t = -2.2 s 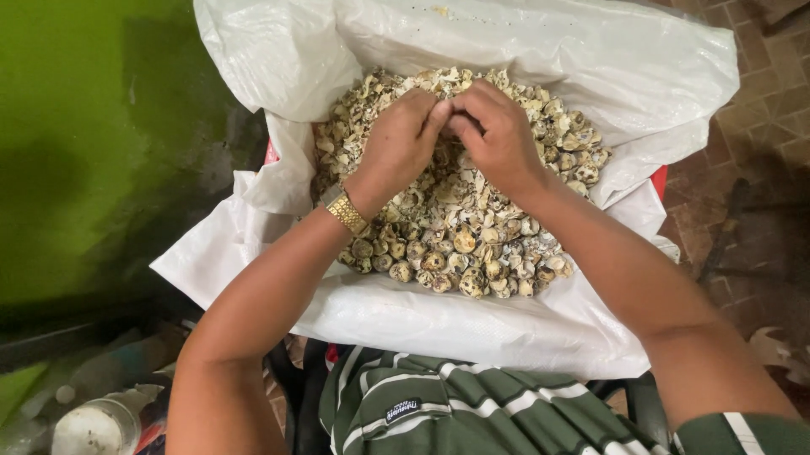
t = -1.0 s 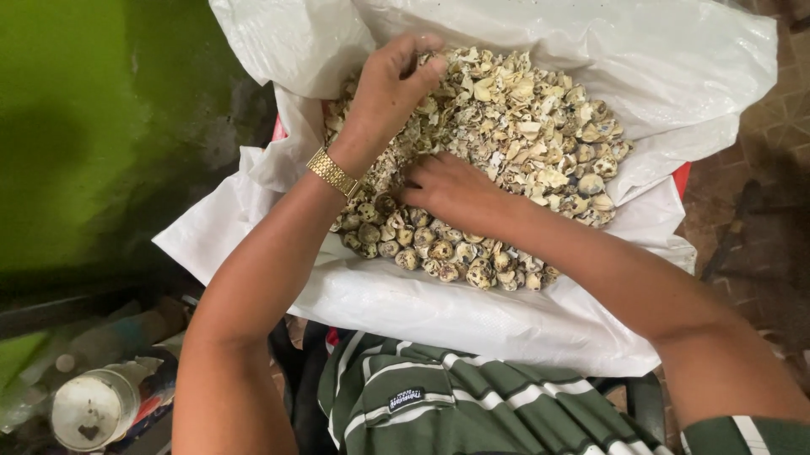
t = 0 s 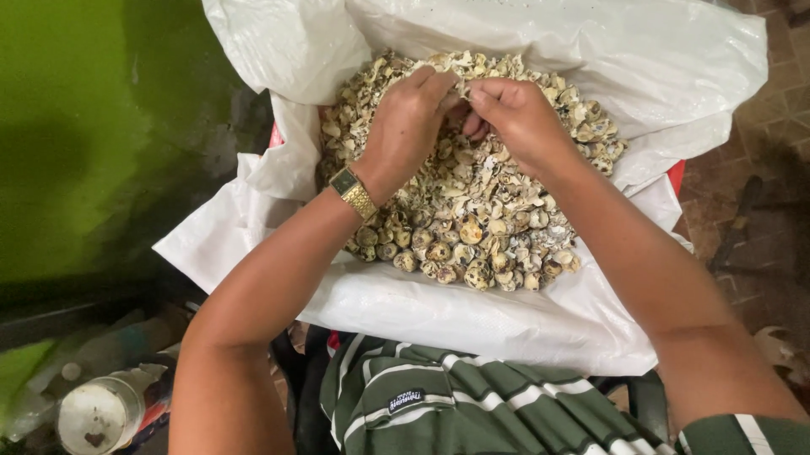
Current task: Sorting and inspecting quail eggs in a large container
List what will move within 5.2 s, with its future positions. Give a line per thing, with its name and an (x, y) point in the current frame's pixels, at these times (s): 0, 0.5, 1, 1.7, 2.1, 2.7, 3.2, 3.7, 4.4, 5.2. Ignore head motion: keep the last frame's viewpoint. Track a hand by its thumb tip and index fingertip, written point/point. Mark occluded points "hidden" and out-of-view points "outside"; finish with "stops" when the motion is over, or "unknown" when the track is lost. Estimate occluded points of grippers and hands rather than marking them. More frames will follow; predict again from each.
speckled quail eggshell: hidden hidden hidden hidden (396, 214) (457, 105) (463, 111) hidden hidden hidden
left hand: (451, 90)/(453, 90) (426, 51)/(413, 94) (414, 49)/(415, 83) (404, 56)/(415, 72) (435, 70)/(406, 50) (471, 127)/(464, 114) (400, 94)/(421, 108) (409, 85)/(408, 73) (401, 96)/(407, 101) (407, 102)/(401, 90)
right hand: (471, 99)/(470, 117) (425, 183)/(423, 158) (457, 117)/(451, 112) (443, 133)/(469, 153) (422, 231)/(408, 220) (466, 94)/(471, 118) (463, 119)/(454, 103) (466, 236)/(443, 220) (417, 167)/(417, 168) (414, 216)/(423, 210)

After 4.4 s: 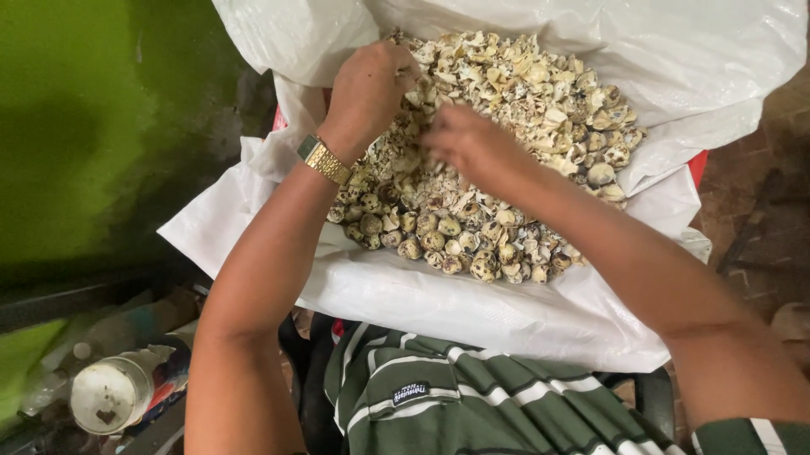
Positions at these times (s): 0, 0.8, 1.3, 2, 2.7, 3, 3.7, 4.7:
left hand: (411, 78)/(416, 83) (417, 84)/(411, 72) (479, 87)/(476, 79) (432, 57)/(416, 84) (403, 82)/(406, 104) (477, 124)/(475, 90) (459, 91)/(457, 112) (463, 78)/(470, 94)
right hand: (426, 153)/(425, 154) (422, 204)/(431, 197) (480, 90)/(463, 92) (413, 213)/(389, 208) (454, 125)/(450, 139) (476, 89)/(471, 105) (465, 89)/(461, 93) (475, 77)/(478, 98)

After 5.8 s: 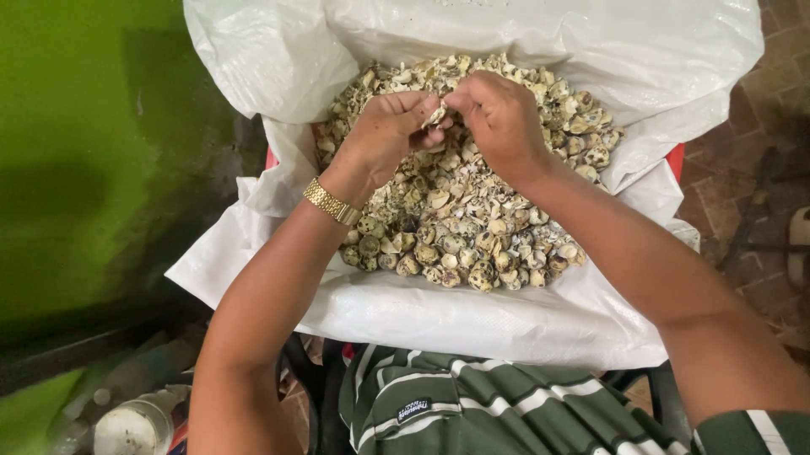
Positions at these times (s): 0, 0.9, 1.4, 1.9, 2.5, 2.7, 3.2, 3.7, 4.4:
speckled quail eggshell: (437, 112) (443, 100) (441, 95) (444, 98) (446, 106) (440, 103) (439, 91) (425, 80) hidden
left hand: (437, 102)/(445, 111) (452, 109)/(451, 109) (432, 83)/(421, 117) (435, 87)/(444, 136) (439, 94)/(432, 138) (437, 92)/(435, 142) (445, 102)/(431, 131) (424, 87)/(411, 109) (406, 123)/(399, 99)
right hand: (454, 89)/(462, 112) (455, 92)/(451, 119) (445, 107)/(435, 81) (443, 101)/(452, 117) (441, 113)/(456, 122) (444, 103)/(454, 124) (452, 98)/(457, 110) (454, 107)/(450, 86) (496, 200)/(464, 153)

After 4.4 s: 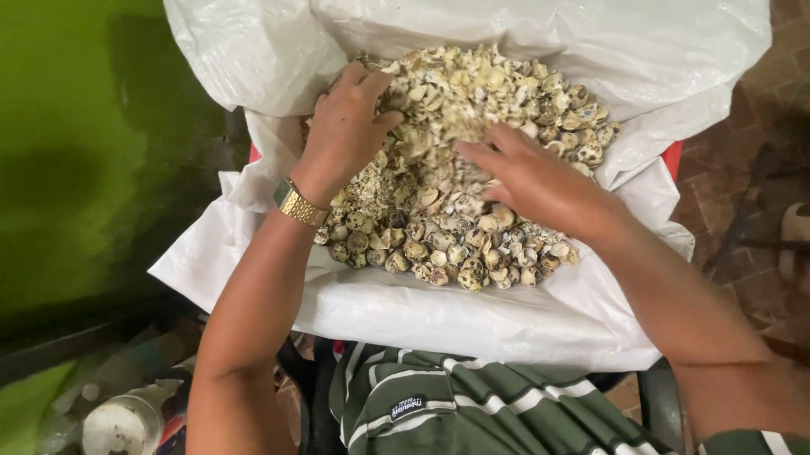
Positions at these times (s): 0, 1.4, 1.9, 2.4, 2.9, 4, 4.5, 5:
speckled quail eggshell: hidden hidden hidden (452, 143) (428, 76) (440, 94) (438, 97) (442, 107)
left hand: (396, 117)/(389, 92) (382, 87)/(371, 90) (394, 84)/(385, 109) (399, 98)/(410, 103) (440, 95)/(433, 63) (442, 99)/(446, 84) (428, 91)/(432, 125) (436, 106)/(445, 138)
right hand: (485, 196)/(453, 148) (496, 158)/(476, 156) (466, 190)/(453, 175) (473, 149)/(453, 133) (441, 90)/(434, 67) (447, 84)/(444, 113) (428, 107)/(427, 85) (441, 86)/(444, 100)

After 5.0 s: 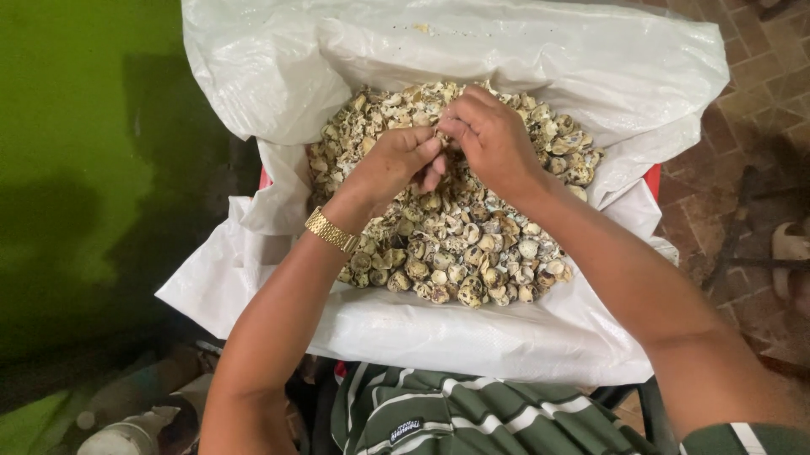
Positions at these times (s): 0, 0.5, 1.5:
left hand: (436, 137)/(445, 165) (420, 120)/(426, 146) (396, 121)/(407, 110)
right hand: (441, 119)/(444, 132) (437, 127)/(422, 107) (453, 117)/(457, 132)

